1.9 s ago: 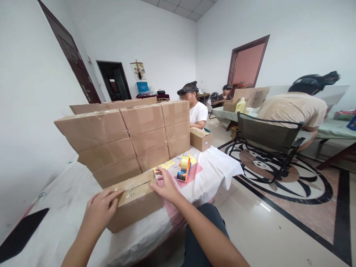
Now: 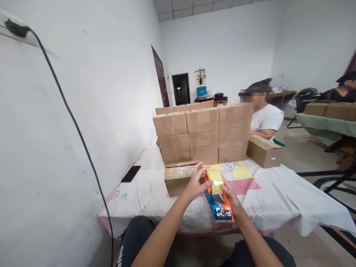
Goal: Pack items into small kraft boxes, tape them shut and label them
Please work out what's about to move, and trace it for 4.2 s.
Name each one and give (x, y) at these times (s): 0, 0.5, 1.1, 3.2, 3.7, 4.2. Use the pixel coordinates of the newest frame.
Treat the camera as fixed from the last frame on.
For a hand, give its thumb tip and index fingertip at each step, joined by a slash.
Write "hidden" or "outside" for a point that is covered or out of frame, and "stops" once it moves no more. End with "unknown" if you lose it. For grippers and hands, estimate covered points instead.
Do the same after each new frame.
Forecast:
orange and blue tape dispenser: (218, 196) (219, 189) (222, 190) (224, 187) (228, 185) (233, 182)
left hand: (214, 183)/(211, 166) (214, 185)/(212, 185) (220, 197)/(217, 207) (216, 205)/(217, 216) (218, 202)/(221, 217) (216, 201)/(220, 214)
right hand: (221, 185)/(212, 176) (225, 181)/(216, 177) (227, 183)/(220, 189) (238, 176)/(226, 178) unknown

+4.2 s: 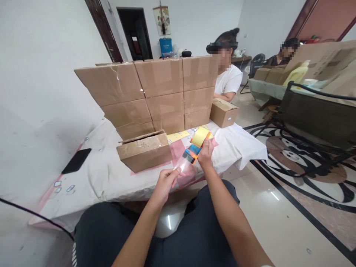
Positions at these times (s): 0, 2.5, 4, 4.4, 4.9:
strip of clear tape: (183, 164) (166, 166) (149, 138) (152, 142) (152, 142)
left hand: (180, 167)/(185, 176) (163, 164)/(168, 169) (146, 149)/(148, 142) (148, 151)/(148, 141) (151, 150)/(150, 138)

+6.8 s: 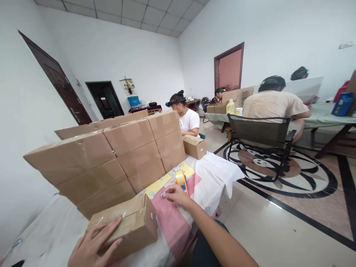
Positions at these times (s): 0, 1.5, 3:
small kraft box: (123, 228) (123, 226) (177, 169)
small blue-edged white label: (164, 194) (152, 214) hidden
strip of clear tape: (131, 214) (131, 214) (182, 170)
left hand: (116, 237)/(119, 218) (120, 237)/(119, 226) (196, 193)/(186, 179)
right hand: (162, 194)/(163, 196) (150, 217)/(149, 208) (198, 191)/(198, 179)

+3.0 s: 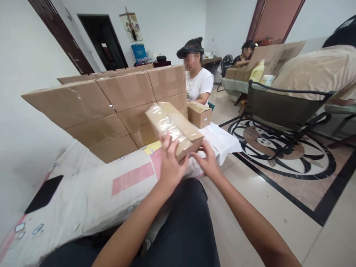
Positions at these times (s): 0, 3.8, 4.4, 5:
small kraft box: (175, 132) (214, 123) stops
small kraft box: hidden (125, 153) (125, 159) (128, 162)
yellow snack box: hidden (31, 144) (118, 152) (136, 162)
left hand: (188, 156)/(180, 142) (45, 143)/(41, 146) (109, 158)/(115, 142) (134, 170)/(138, 155)
right hand: (190, 154)/(193, 144) (154, 154)/(148, 154) (152, 158)/(146, 161) (155, 158)/(150, 162)

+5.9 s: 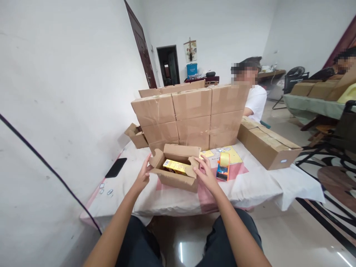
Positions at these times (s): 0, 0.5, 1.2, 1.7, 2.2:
orange and blue tape dispenser: (224, 166) (224, 166) (221, 172) (218, 181) (225, 193)
left hand: (149, 168)/(149, 152) (164, 163)/(164, 153) (175, 174)/(173, 160) (215, 185)/(209, 161) (227, 195)/(223, 166)
right hand: (195, 169)/(196, 158) (199, 159)/(198, 148) (223, 167)/(221, 165) (224, 182)/(223, 179) (230, 186)/(223, 179)

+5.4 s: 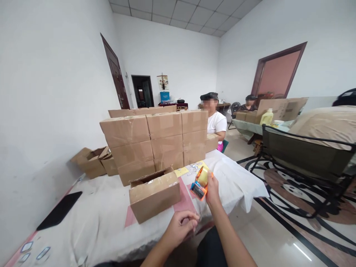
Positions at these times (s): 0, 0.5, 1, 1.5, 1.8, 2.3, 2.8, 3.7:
orange and blue tape dispenser: (200, 182) (195, 182) (195, 176) stops
small kraft box: (155, 196) (155, 196) (155, 196) (155, 190) (155, 189) (155, 189) (154, 193) (157, 190)
strip of clear tape: (195, 221) (180, 208) (172, 201) (176, 181) (169, 177) (164, 180) (165, 178) (169, 177)
left hand: (198, 222)/(199, 222) (183, 206)/(184, 201) (174, 206)/(172, 197) (159, 191)/(157, 175) (159, 195)/(158, 181) (159, 197)/(156, 180) (158, 197)/(164, 185) (160, 200)/(164, 188)
right hand: (207, 171)/(202, 173) (195, 174)/(199, 170) (173, 202)/(173, 203) (181, 182)/(177, 187) (170, 177)/(168, 180) (166, 176)/(161, 171) (165, 176)/(165, 169) (168, 178)/(170, 172)

